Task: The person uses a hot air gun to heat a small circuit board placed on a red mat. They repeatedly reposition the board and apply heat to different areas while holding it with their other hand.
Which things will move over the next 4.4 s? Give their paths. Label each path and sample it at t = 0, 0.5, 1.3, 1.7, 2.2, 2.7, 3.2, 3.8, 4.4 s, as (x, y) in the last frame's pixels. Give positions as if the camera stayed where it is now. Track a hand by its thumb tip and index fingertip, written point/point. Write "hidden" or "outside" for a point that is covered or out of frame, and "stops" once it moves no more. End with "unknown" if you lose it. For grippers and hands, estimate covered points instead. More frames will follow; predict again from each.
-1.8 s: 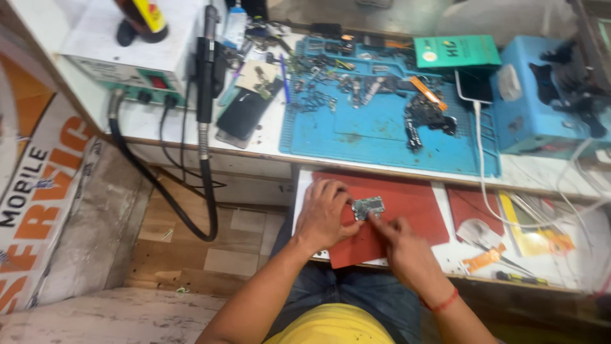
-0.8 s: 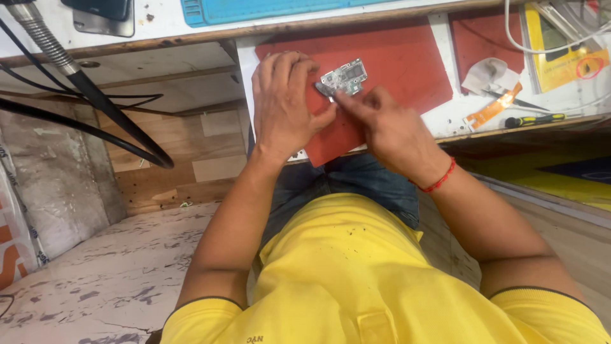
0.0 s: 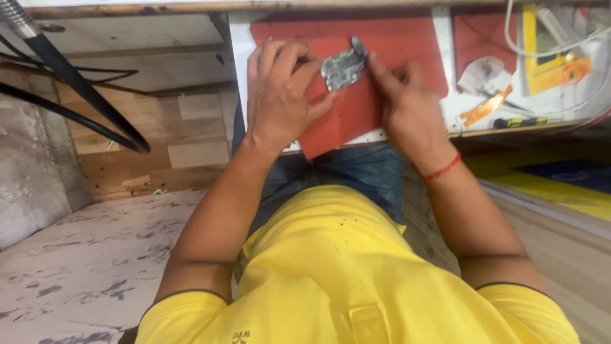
small circuit board: (342, 70) (342, 68) (348, 69) (344, 71) (345, 62) (347, 65) (349, 65) (348, 59) (346, 63)
purple toothbrush: (361, 50) (357, 50) (372, 57) (357, 62) (356, 53) (354, 63) (366, 70) (365, 56) (340, 80)
left hand: (336, 99)/(322, 71) (335, 99)/(323, 67) (335, 100)/(325, 67) (334, 96)/(322, 61) (340, 99)/(321, 61) (337, 98)/(323, 68) (341, 88)/(324, 63) (334, 92)/(323, 61) (332, 90)/(318, 60)
right hand: (393, 100)/(369, 62) (389, 100)/(365, 64) (398, 102)/(379, 57) (387, 107)/(370, 69) (389, 102)/(368, 65) (389, 108)/(366, 71) (403, 108)/(377, 75) (397, 99)/(372, 66) (386, 110)/(356, 85)

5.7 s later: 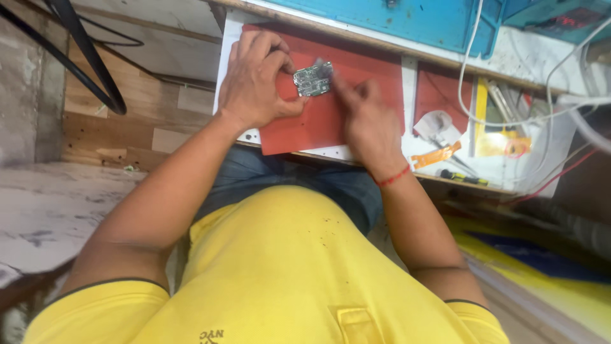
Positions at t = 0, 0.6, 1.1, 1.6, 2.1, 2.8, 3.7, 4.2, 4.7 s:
small circuit board: (312, 80) (313, 76) (312, 74) (320, 75) (324, 74) (318, 76) (328, 81) stops
purple toothbrush: (327, 72) (325, 78) (326, 61) (338, 66) (348, 69) (317, 86) (315, 91) (320, 85) (337, 85)
left hand: (301, 99)/(288, 74) (297, 96)/(287, 76) (297, 100)/(287, 71) (309, 100)/(297, 67) (308, 98)/(301, 65) (301, 101)/(294, 69) (310, 106)/(299, 71) (308, 103)/(297, 75) (309, 99)/(300, 68)
right hand: (356, 107)/(334, 74) (353, 108)/(337, 80) (357, 106)/(334, 71) (359, 114)/(343, 73) (351, 115)/(347, 77) (349, 128)/(329, 91) (347, 129)/(323, 88) (347, 128)/(326, 87) (356, 125)/(339, 84)

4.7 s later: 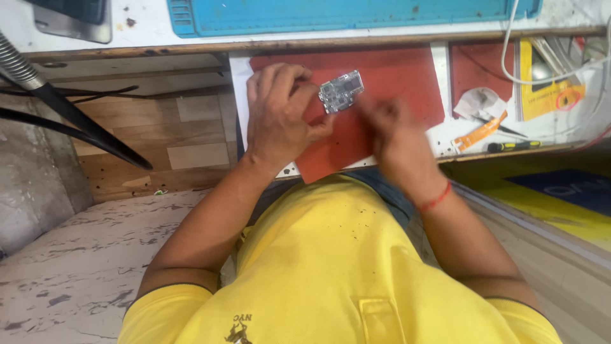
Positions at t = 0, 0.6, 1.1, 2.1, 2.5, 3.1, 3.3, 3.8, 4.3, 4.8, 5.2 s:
purple toothbrush: (353, 96) (354, 67) (356, 74) (365, 69) (349, 109) (365, 72) (359, 79) (375, 75) (360, 72) (351, 72) (334, 76)
left hand: (328, 116)/(313, 90) (329, 117)/(313, 88) (330, 122)/(317, 83) (336, 126)/(318, 95) (335, 126)/(319, 91) (334, 126)/(320, 94) (336, 126)/(321, 93) (337, 119)/(321, 87) (336, 120)/(318, 94) (330, 116)/(318, 84) (330, 116)/(318, 79)
right hand: (381, 131)/(356, 95) (383, 117)/(361, 78) (386, 120)/(365, 84) (391, 122)/(375, 86) (381, 137)/(355, 104) (392, 122)/(374, 86) (389, 120)/(368, 90) (400, 114)/(381, 82) (390, 118)/(369, 83) (387, 120)/(362, 86) (376, 125)/(347, 90)

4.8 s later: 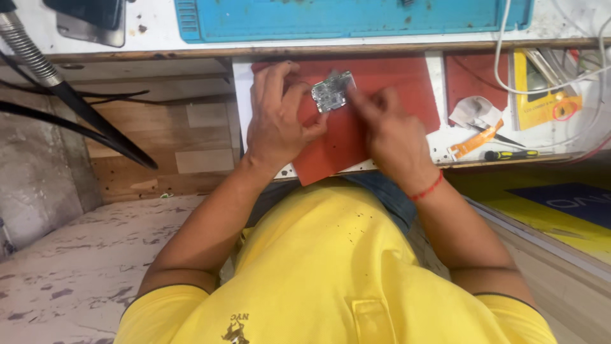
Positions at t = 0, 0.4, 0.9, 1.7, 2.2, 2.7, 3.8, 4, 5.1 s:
purple toothbrush: (341, 82) (325, 86) (348, 84) (335, 73) (345, 80) (349, 90) (337, 109) (332, 111) (347, 88)
right hand: (376, 126)/(351, 95) (365, 131)/(337, 99) (378, 126)/(357, 93) (370, 131)/(347, 93) (373, 131)/(350, 95) (376, 135)/(355, 102) (374, 139)/(344, 110) (368, 141)/(343, 114) (377, 125)/(356, 97)

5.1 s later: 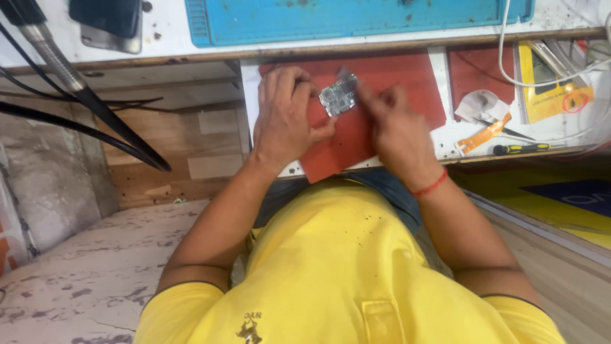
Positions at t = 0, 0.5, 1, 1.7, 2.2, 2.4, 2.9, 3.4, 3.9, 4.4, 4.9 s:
purple toothbrush: (350, 80) (360, 70) (354, 72) (344, 84) (353, 69) (347, 70) (406, 91) (451, 94) stops
black hot air gun with hose: hidden hidden hidden hidden hidden hidden hidden outside (324, 107) (267, 139) (273, 130)
left hand: (330, 119)/(315, 91) (330, 118)/(315, 91) (328, 120)/(313, 90) (329, 117)/(312, 90) (328, 117)/(312, 90) (324, 118)/(311, 88) (229, 78)/(198, 66) outside (321, 183)/(295, 165) (301, 134)/(298, 106) (313, 120)/(307, 89)
right hand: (379, 118)/(359, 90) (386, 113)/(367, 79) (383, 119)/(362, 82) (376, 122)/(353, 85) (381, 121)/(356, 85) (379, 114)/(357, 82) (416, 107)/(413, 85) (387, 124)/(406, 90) (345, 112)/(349, 94) (380, 104)/(382, 74) (377, 108)/(374, 76)

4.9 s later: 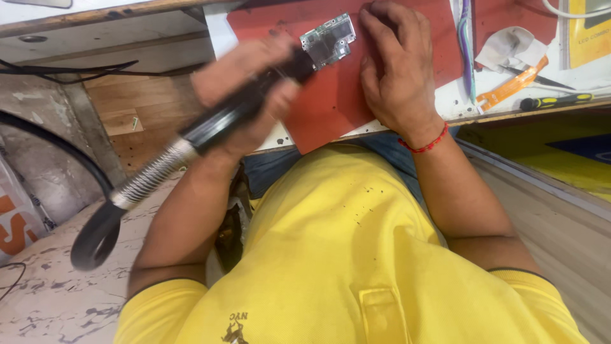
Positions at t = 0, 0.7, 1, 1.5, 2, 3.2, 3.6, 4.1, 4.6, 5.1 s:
small circuit board: (327, 40) (327, 40) (327, 40) (327, 40) (327, 40) (345, 51) (346, 58) (342, 52) (343, 50) (341, 58)
black hot air gun with hose: (246, 103) (260, 105) (238, 78) (242, 76) (245, 89) (262, 101) (264, 86) (253, 102) (263, 108) (262, 98)
left hand: (292, 86)/(282, 47) (301, 90)/(298, 60) (273, 60)/(266, 27) (288, 68)/(278, 39) (289, 78)/(281, 45) (306, 94)/(303, 71) (311, 80)/(306, 45) (290, 88)/(285, 60) (304, 102)/(297, 76) (304, 91)/(296, 58)
right hand: (377, 62)/(370, 22) (399, 75)/(409, 26) (377, 48)/outside (359, 58)/(368, 11) (356, 61)/(361, 16) (377, 60)/(364, 32) (371, 60)/(366, 34) (375, 56)/(371, 28) (373, 57)/(371, 31) (369, 58)/(365, 32)

